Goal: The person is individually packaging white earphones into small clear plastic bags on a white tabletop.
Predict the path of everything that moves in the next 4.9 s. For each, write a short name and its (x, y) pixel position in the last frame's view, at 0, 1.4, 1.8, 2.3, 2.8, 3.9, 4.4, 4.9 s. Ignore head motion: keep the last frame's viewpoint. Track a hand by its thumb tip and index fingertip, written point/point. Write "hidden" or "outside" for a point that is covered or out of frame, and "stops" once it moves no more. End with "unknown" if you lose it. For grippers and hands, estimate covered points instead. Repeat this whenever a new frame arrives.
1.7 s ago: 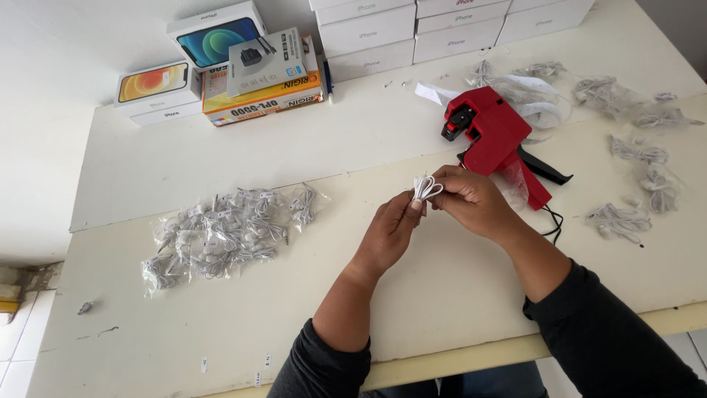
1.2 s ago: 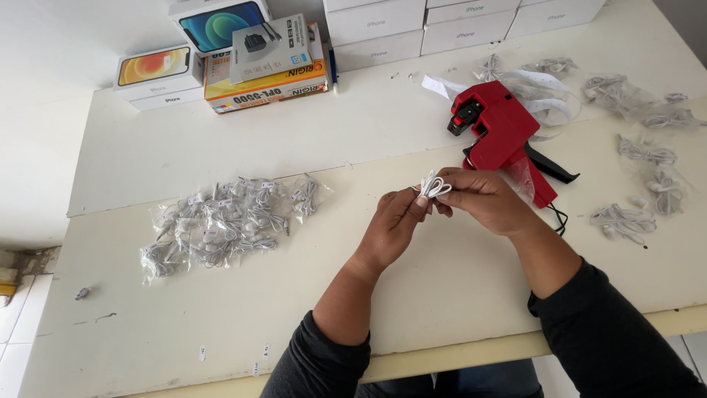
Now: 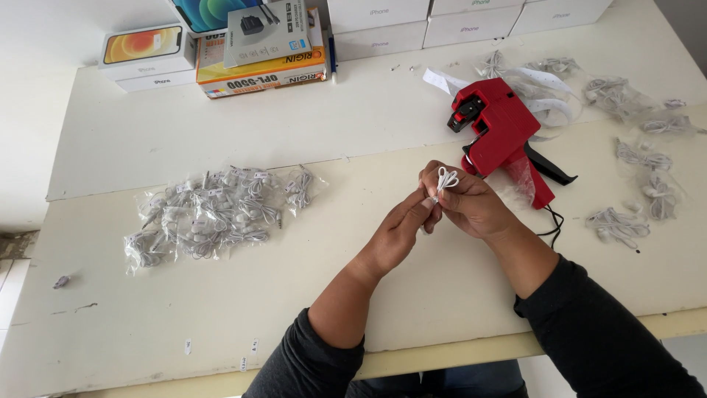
white wired earphones: (444, 184) (402, 167) (418, 174) (422, 175) (423, 177) (414, 184) (418, 193) (418, 193)
small clear plastic bag: (519, 181) (519, 181) (519, 181) (519, 181) (519, 181) (519, 181) (470, 173) (449, 157)
left hand: (427, 198)/(439, 218) (400, 178)/(413, 183) (416, 188)/(415, 192) (418, 191)/(418, 199) (413, 187)/(428, 202) (410, 191)/(414, 178) (388, 192)/(398, 171) (416, 184)/(395, 147)
right hand: (437, 193)/(429, 199) (431, 179)/(434, 170) (424, 182)/(428, 176) (424, 189)/(430, 184) (429, 183)/(428, 185) (435, 184)/(438, 172) (450, 171)/(448, 163) (483, 155)/(499, 137)

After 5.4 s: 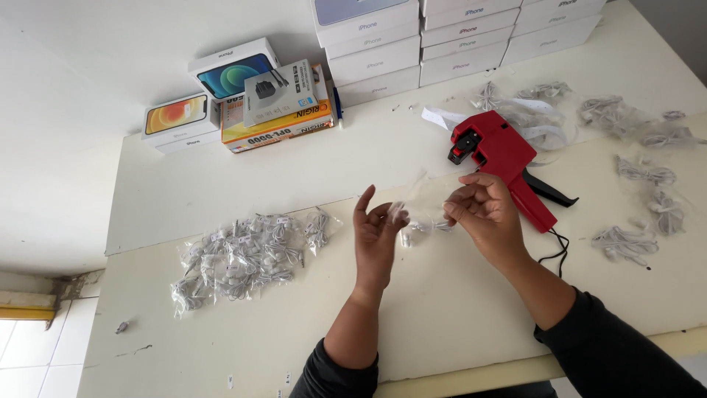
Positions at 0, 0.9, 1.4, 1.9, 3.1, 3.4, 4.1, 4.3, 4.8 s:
white wired earphones: (423, 229) (423, 229) (407, 233) (474, 201) (455, 237) (457, 217) (441, 214) (436, 217) (431, 220)
small clear plastic bag: (424, 203) (422, 218) (380, 214) (409, 209) (438, 254) (442, 247) (431, 239) (428, 236) (423, 228)
left hand: (395, 214)/(371, 190) (412, 225)/(393, 193) (367, 203)/(355, 189) (419, 223)/(397, 199) (443, 246)/(435, 226) (449, 251)/(432, 222) (445, 245)/(421, 202) (441, 243)/(407, 197) (435, 236)/(395, 190)
right hand: (449, 207)/(463, 183) (436, 230)/(434, 194) (422, 231)/(416, 224) (500, 206)/(513, 195) (492, 236)/(514, 222) (481, 217)/(501, 201) (467, 206)/(476, 188) (461, 210)/(469, 194) (454, 210)/(455, 194)

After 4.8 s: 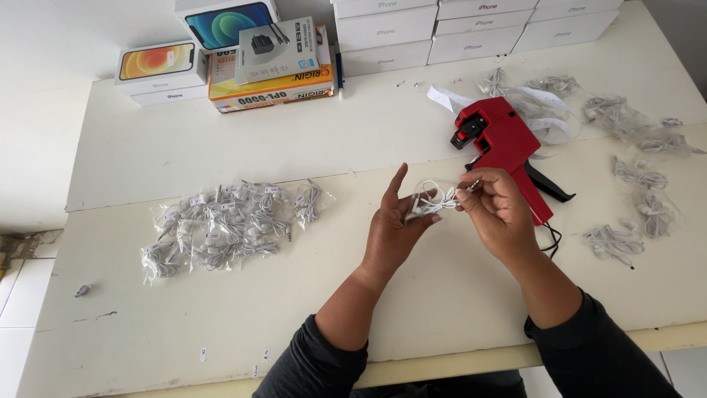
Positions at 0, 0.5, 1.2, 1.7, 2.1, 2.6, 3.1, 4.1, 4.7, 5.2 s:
white wired earphones: (437, 202) (434, 210) (420, 214) (427, 212) (427, 211) (426, 217) (430, 215) (438, 219) (442, 219) (438, 202)
small clear plastic bag: (424, 210) (429, 213) (423, 218) (430, 206) (433, 203) (431, 214) (434, 211) (439, 218) (443, 218) (438, 201)
left hand: (438, 219)/(401, 167) (444, 227)/(409, 169) (441, 215)/(408, 166) (447, 230)/(435, 190) (448, 226)/(436, 197) (441, 228)/(437, 191) (451, 227)/(444, 197) (422, 204)/(422, 191) (411, 206)/(422, 207) (426, 213)/(418, 195)
right hand: (462, 194)/(465, 178) (451, 201)/(462, 186) (432, 227)/(445, 215) (448, 212)/(456, 196) (450, 215)/(461, 198) (457, 214)/(465, 206) (456, 208)/(466, 205) (461, 199)/(456, 193) (464, 203)/(462, 212) (487, 182)/(471, 159)

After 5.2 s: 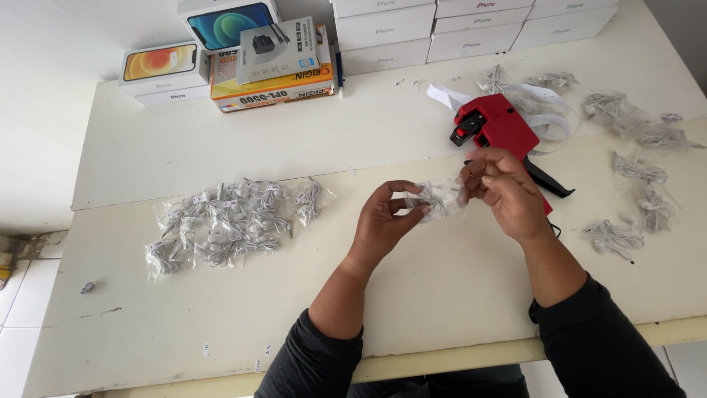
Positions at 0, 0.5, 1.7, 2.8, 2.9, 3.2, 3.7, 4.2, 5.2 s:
white wired earphones: (437, 200) (444, 206) (446, 205) (436, 204) (436, 202) (439, 194) (425, 186) (424, 192) (436, 208)
small clear plastic bag: (437, 199) (444, 206) (446, 205) (435, 204) (435, 202) (439, 194) (425, 185) (423, 191) (435, 211)
left hand: (425, 211)/(417, 193) (439, 214)/(423, 181) (424, 202)/(417, 182) (434, 215)/(418, 181) (436, 213)/(421, 179) (424, 207)/(409, 180) (413, 199)/(398, 177) (427, 210)/(407, 178) (429, 211)/(412, 175)
right hand: (485, 180)/(469, 157) (465, 172)/(456, 192) (463, 177)/(457, 194) (441, 201)/(444, 177) (440, 200)/(444, 178) (452, 184)/(455, 170) (448, 203)/(453, 171) (442, 211)/(445, 178) (447, 190)/(443, 187)

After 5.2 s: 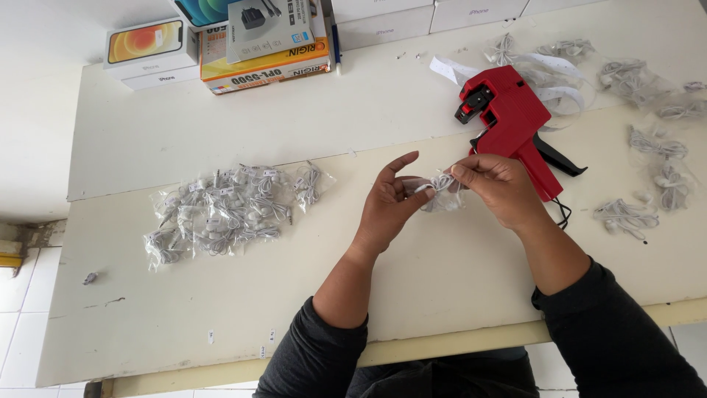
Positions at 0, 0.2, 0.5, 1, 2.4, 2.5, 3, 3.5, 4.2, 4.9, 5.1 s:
white wired earphones: (441, 189) (443, 191) (449, 173) (446, 180) (431, 178) (435, 173) (440, 185) (455, 172) (455, 170) (441, 173) (435, 173)
small clear plastic bag: (440, 192) (442, 193) (448, 173) (445, 181) (431, 178) (435, 173) (439, 185) (452, 172) (452, 170) (441, 173) (434, 173)
left hand: (434, 193)/(415, 156) (436, 195)/(419, 157) (411, 179)/(406, 155) (417, 180)/(403, 153) (425, 181)/(410, 154) (414, 174)/(398, 154) (426, 185)/(405, 154) (418, 186)/(406, 158) (422, 191)/(406, 159) (415, 190)/(401, 156) (407, 189)/(398, 156)
right hand: (453, 170)/(449, 168) (454, 167)/(450, 170) (472, 149)/(466, 153) (468, 153)/(464, 157) (429, 188)/(431, 172) (440, 176)/(442, 163) (460, 157)/(455, 159) (480, 147)/(472, 151) (481, 150)/(474, 152) (459, 163)/(460, 152) (458, 163)/(455, 154)

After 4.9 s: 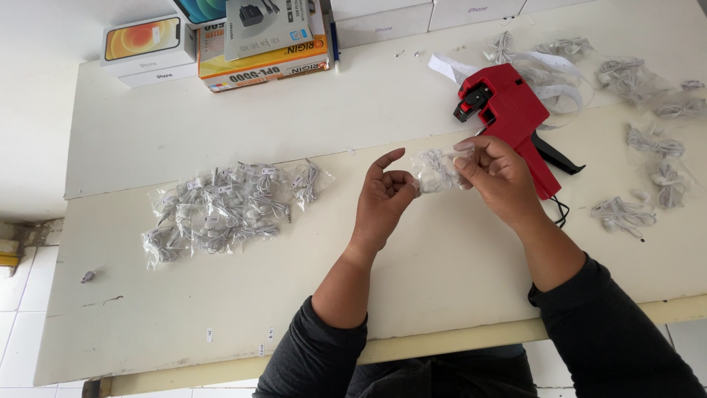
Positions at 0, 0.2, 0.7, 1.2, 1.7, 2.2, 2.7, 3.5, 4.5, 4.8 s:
white wired earphones: (440, 171) (434, 171) (422, 172) (425, 173) (419, 172) (408, 177) (409, 177) (370, 179) (377, 137) (379, 140)
small clear plastic bag: (440, 171) (433, 171) (422, 172) (424, 173) (421, 172) (409, 177) (409, 178) (373, 178) (378, 136) (380, 139)
red price label gun: (510, 111) (510, 111) (510, 111) (510, 111) (510, 111) (510, 111) (510, 111) (509, 119) (508, 136) (514, 122)
left hand: (414, 188)/(400, 154) (406, 187)/(397, 154) (436, 199)/(415, 154) (407, 184)/(391, 150) (394, 174)/(387, 145) (384, 160)/(381, 140) (386, 166)/(382, 150) (347, 169)/(340, 154) (377, 160)/(357, 134) (381, 166)/(358, 144)
right hand: (458, 161)/(458, 150) (457, 161)/(454, 152) (439, 176)/(437, 167) (442, 165)/(443, 155) (440, 170)/(444, 149) (434, 181)/(431, 170) (436, 174)/(436, 165) (499, 175)/(539, 146) (472, 189)/(468, 190) (496, 192)/(467, 188)

